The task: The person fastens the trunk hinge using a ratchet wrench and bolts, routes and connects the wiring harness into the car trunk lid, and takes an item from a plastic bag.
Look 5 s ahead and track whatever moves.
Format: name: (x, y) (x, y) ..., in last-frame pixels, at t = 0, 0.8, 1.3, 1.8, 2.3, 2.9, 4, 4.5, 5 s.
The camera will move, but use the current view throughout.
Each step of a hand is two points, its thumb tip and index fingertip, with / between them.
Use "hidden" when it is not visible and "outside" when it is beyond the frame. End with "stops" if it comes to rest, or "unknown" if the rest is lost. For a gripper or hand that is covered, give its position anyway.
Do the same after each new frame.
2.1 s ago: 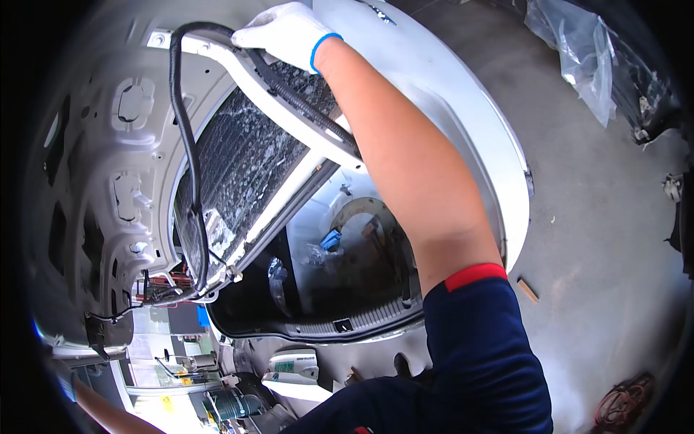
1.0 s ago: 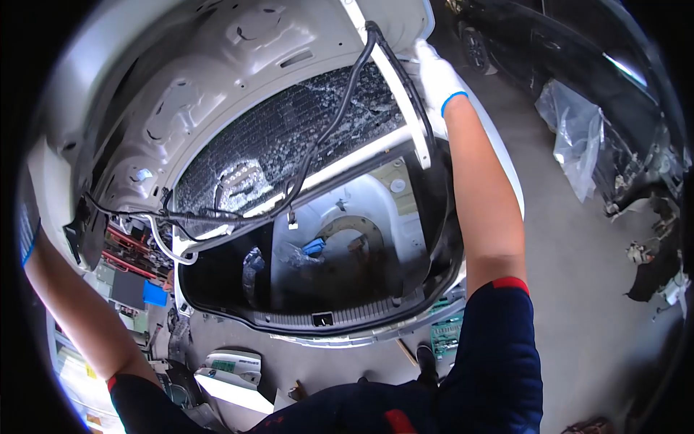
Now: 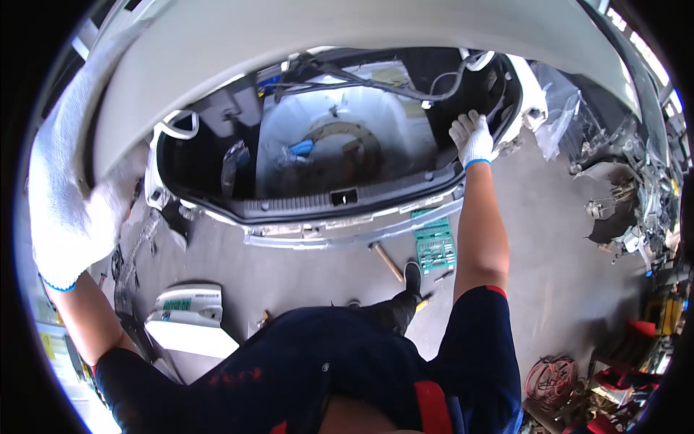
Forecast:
white car trunk lid: (325, 27) (424, 172) (463, 159) (464, 129) outside outside outside outside outside
black wiring harness: (369, 84) (425, 179) (378, 160) (389, 150) (457, 1) outside outside outside outside
left hand: (137, 144)/(143, 34) (270, 266)/(311, 211) (272, 271)/(271, 184) (221, 233)/(238, 144) unknown
right hand: (481, 115)/(470, 111) (399, 148)/(388, 139) (361, 189)/(354, 179) (353, 230)/(353, 224) (479, 126)/(476, 107) outside unknown

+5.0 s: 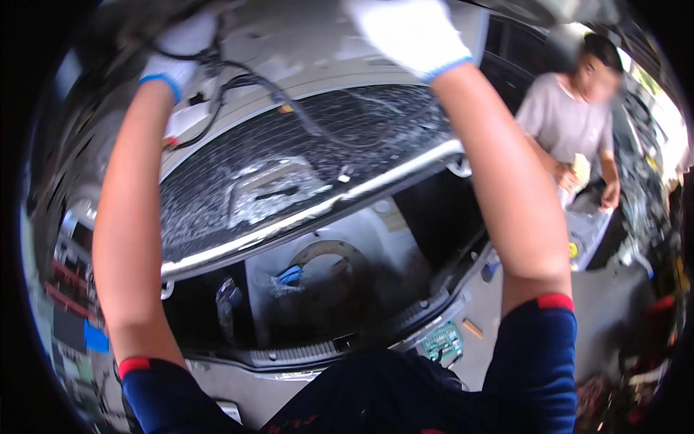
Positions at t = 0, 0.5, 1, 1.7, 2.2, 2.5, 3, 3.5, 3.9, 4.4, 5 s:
white car trunk lid: (304, 38) (334, 50) (322, 33) (282, 23) (276, 30) (280, 38) (218, 64) stops
black wiring harness: (244, 74) (234, 85) (248, 89) (243, 71) (257, 70) (243, 64) (264, 44) (295, 54) (305, 49) (294, 74) (294, 74)
left hand: (205, 26)/(199, 32) (215, 10)/(202, 28) outside/(226, 14) (220, 3)/(221, 22) (202, 25)/(230, 15) (187, 49)/(191, 32) (213, 14)/(213, 7) (221, 21)/(220, 12) (193, 55)/(193, 52) (188, 326)/(189, 321) (448, 386)/(448, 385)
right hand: outside outside outside outside outside outside (410, 22)/(403, 9) (328, 71)/(320, 59) (281, 98)/(280, 83) (338, 251)/(328, 227) (572, 413)/(572, 407)

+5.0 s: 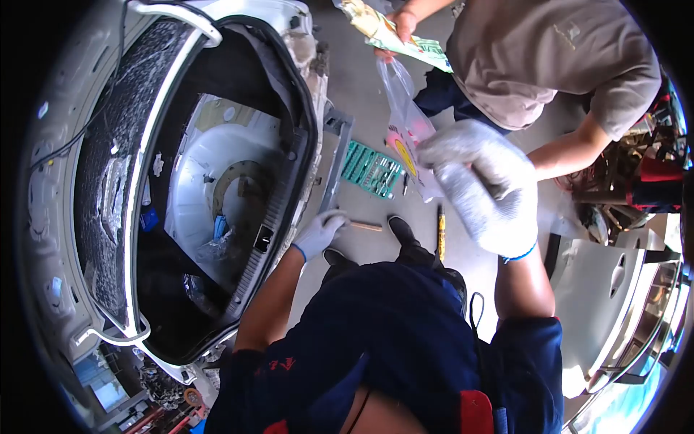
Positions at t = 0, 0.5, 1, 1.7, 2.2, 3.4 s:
pink ice cream cone: (414, 136) (414, 136) (414, 136) (438, 147) (441, 135) (339, 232)
clear smiley-face plastic bag: (410, 130) (426, 128) (442, 111) (437, 106) (438, 123) (229, 131)
left hand: (341, 217)/(347, 216) (395, 136)/(414, 133) (409, 124)/(426, 125) (428, 121)/(443, 121) (420, 115)/(436, 120) (276, 269)/(288, 269)
right hand: (446, 169)/(430, 156) (506, 138)/(498, 127) (498, 127)/(491, 125) (444, 131)/(448, 132) (432, 134)/(430, 128) (286, 308)/(286, 268)

